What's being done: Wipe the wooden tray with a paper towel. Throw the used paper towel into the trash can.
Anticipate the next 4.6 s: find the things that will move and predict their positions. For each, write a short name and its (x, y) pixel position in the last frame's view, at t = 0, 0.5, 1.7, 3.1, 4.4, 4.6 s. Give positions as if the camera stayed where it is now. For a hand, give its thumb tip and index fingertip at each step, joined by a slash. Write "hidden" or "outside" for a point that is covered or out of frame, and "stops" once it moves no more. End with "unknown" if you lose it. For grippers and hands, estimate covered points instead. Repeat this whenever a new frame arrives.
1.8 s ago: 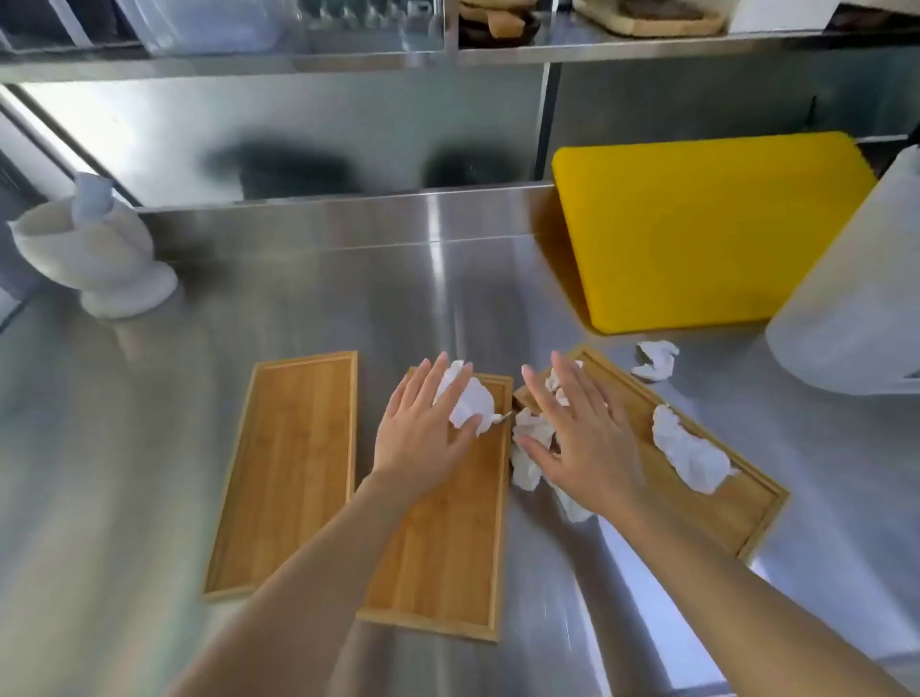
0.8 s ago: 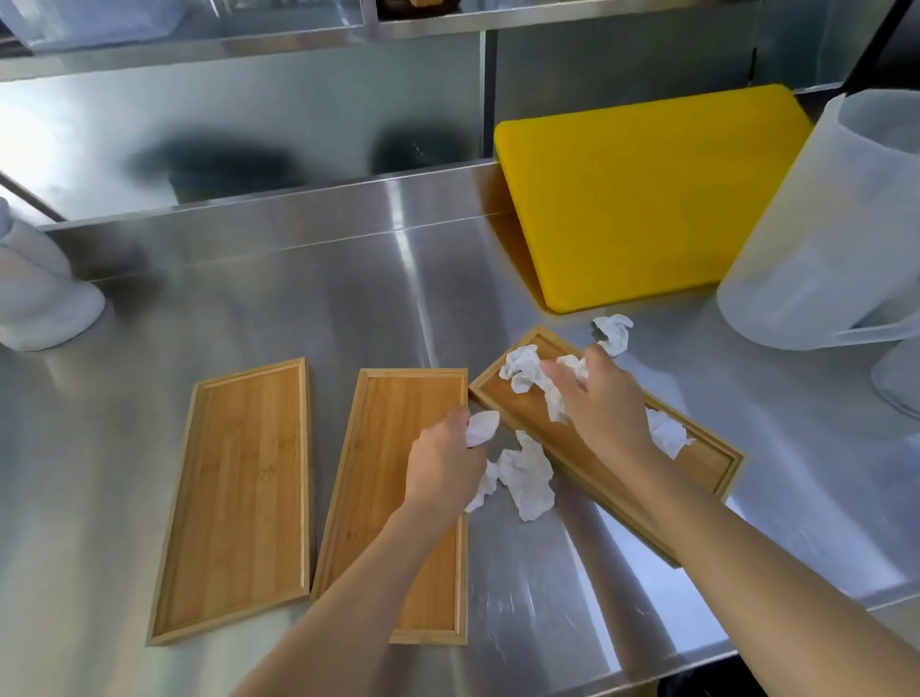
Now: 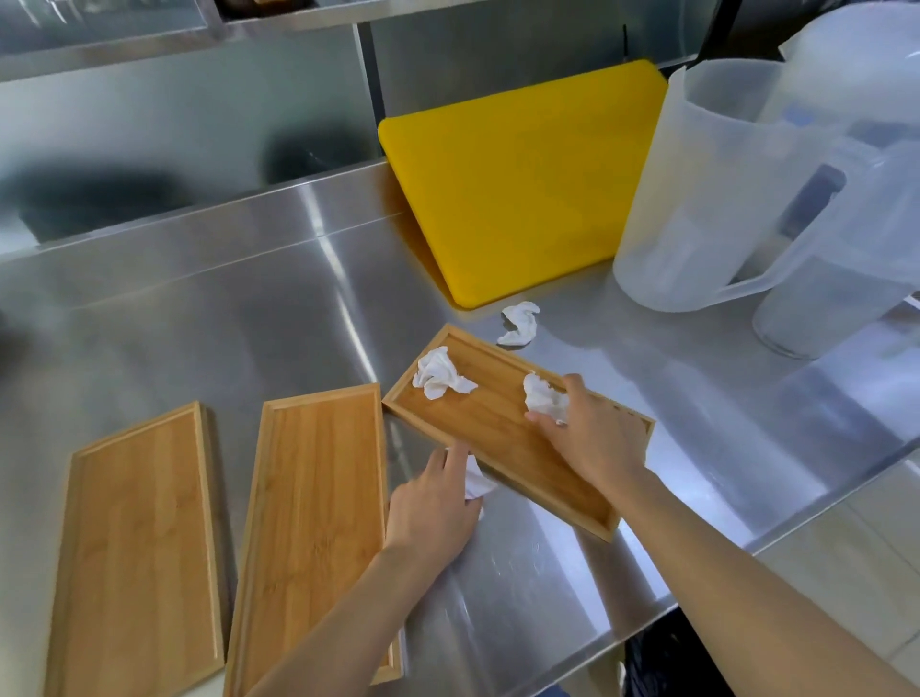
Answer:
crumpled white paper towel: (476, 479) (439, 405) (440, 384) (823, 603) (662, 684) (662, 684)
crumpled white paper towel: (545, 397) (564, 400) (514, 330) outside (681, 690) (681, 690)
crumpled white paper towel: (477, 480) (445, 403) hidden hidden hidden hidden
crumpled white paper towel: (545, 397) (565, 400) hidden hidden hidden hidden
crumpled white paper towel: (441, 374) (443, 371) (440, 385) (834, 610) hidden hidden
crumpled white paper towel: (519, 323) (519, 323) (515, 329) outside hidden hidden
left hand: (482, 483)/(469, 439) (431, 407)/(431, 391) (444, 379)/(427, 367) (907, 650)/(861, 627) outside/(708, 675) outside/(743, 660)
right hand: (528, 405)/(564, 375) (556, 405)/(564, 399) (522, 330)/(528, 332) outside outside outside

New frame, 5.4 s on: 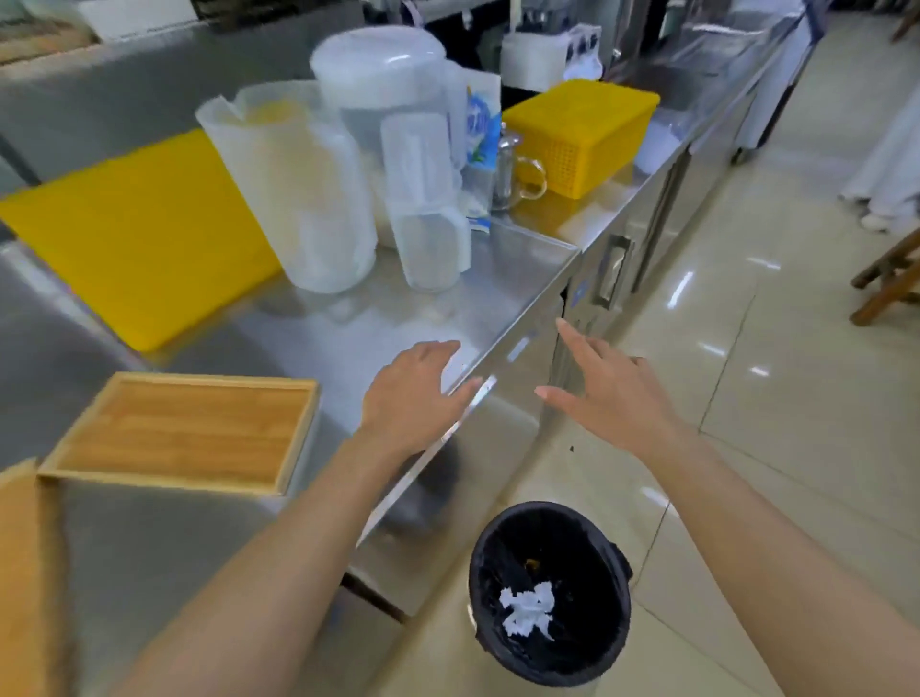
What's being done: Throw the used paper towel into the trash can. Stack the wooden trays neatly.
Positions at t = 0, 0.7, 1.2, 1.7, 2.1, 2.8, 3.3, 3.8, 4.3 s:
wooden tray: (187, 431) (187, 431) (172, 444) (187, 437) (153, 441) outside outside outside outside
left hand: (479, 371)/(459, 334) (141, 466)/(110, 444) (184, 474)/(158, 459) (164, 476)/(165, 488) (87, 495)/(111, 504) outside outside outside outside
right hand: (538, 381)/(560, 309) (241, 405)/(255, 343) (249, 429)/(275, 383) (248, 427)/(274, 427) (203, 423)/(227, 442) (2, 545)/(37, 574) outside/(3, 668) (2, 653)/(49, 655) outside

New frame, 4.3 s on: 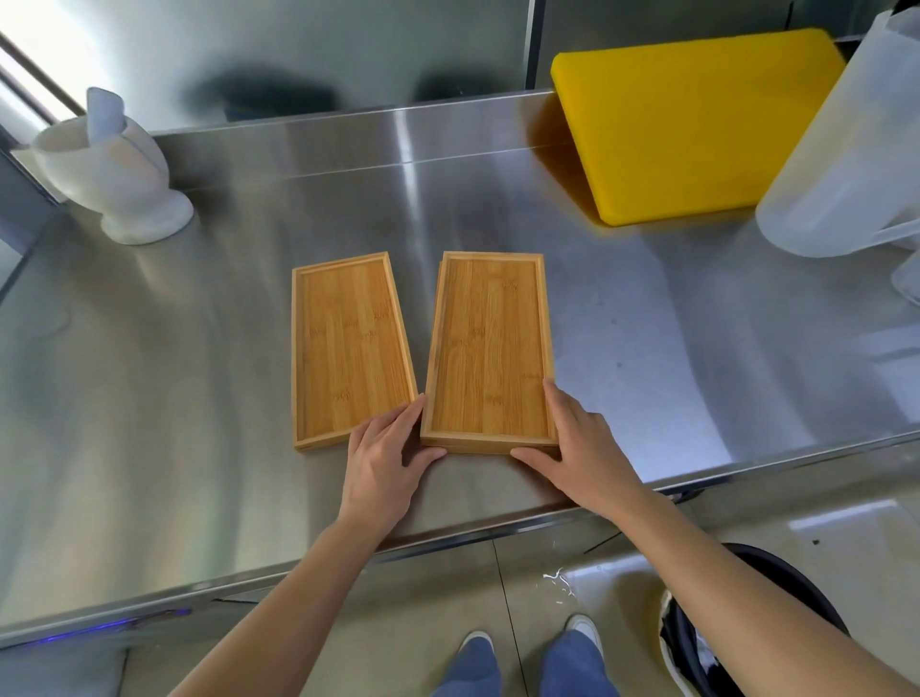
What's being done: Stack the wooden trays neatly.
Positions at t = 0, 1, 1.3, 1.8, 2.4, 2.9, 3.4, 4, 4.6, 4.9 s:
wooden tray: (490, 346) (486, 345) (486, 345) (486, 345) (486, 345) (486, 345) (486, 345) (483, 437) stops
wooden tray: (351, 348) (351, 348) (351, 347) (342, 349) (357, 280) (500, 314) (488, 334) (491, 332) stops
left hand: (439, 445)/(418, 392) (395, 416)/(372, 373) (316, 391)/(290, 395) (274, 417)/(280, 412) (280, 343)/(285, 366) (424, 338)/(418, 361) (417, 363)/(411, 382) (474, 447)/(424, 355) stops
right hand: (508, 448)/(541, 372) (484, 404)/(513, 350) (375, 383)/(394, 340) (359, 382)/(382, 359) (409, 297)/(420, 286) (553, 339)/(544, 344) (543, 362)/(545, 353) (486, 442)/(543, 353) (494, 440)/(539, 362) (498, 448)/(543, 366)

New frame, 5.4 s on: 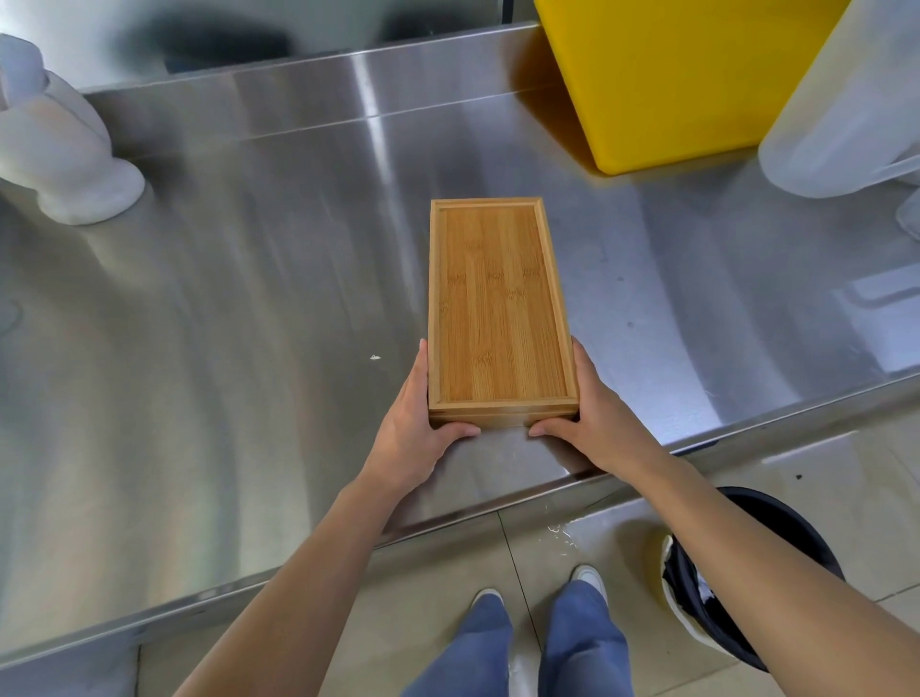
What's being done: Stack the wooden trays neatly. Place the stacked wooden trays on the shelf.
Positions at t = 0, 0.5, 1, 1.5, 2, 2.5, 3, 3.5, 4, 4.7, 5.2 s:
wooden tray: (503, 417) (502, 415) (504, 414) (495, 419) (495, 411) (458, 291) outside outside outside outside outside
wooden tray: (503, 425) (502, 423) (505, 422) (494, 428) (494, 426) (462, 313) (392, 24) outside outside outside outside
wooden tray: (497, 303) (497, 302) (496, 302) (493, 303) (484, 297) (442, 164) outside outside outside outside outside
left hand: (480, 422)/(425, 335) (482, 420)/(424, 337) (436, 326)/(426, 355) (431, 321)/(429, 355) (441, 337)/(438, 356) (385, 205)/(398, 208) outside outside outside outside outside
right hand: (520, 422)/(560, 329) (519, 419)/(559, 331) (555, 324)/(549, 337) (545, 339)/(540, 342) (547, 334)/(533, 328) (516, 206)/(502, 202) outside outside outside outside outside

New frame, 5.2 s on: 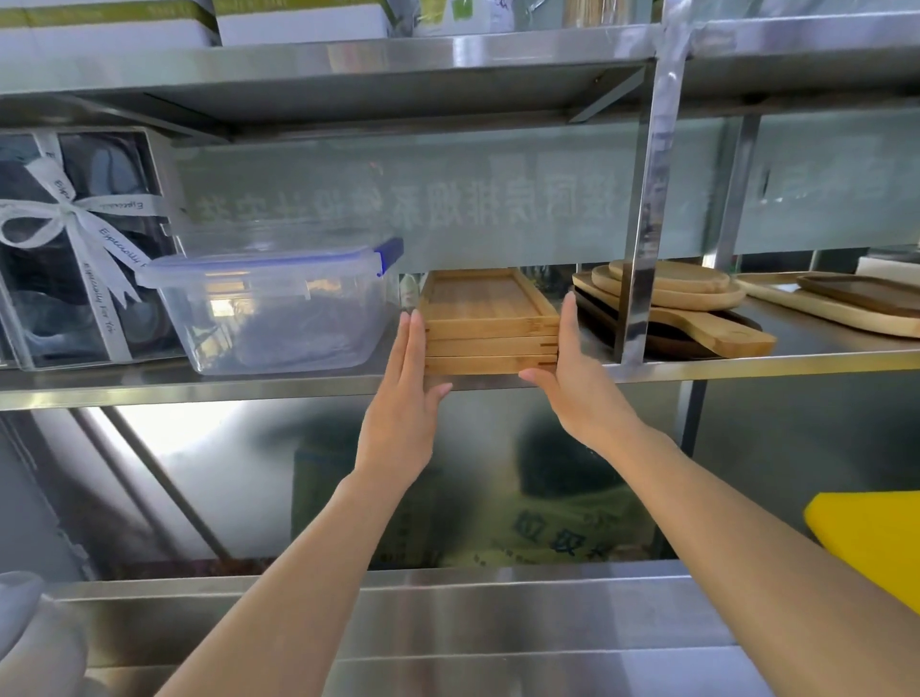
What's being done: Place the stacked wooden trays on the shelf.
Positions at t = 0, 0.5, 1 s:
left hand: (452, 380)/(412, 305) (433, 358)/(404, 297) (434, 352)/(405, 296)
right hand: (518, 369)/(570, 286) (520, 361)/(556, 292) (518, 355)/(539, 314)

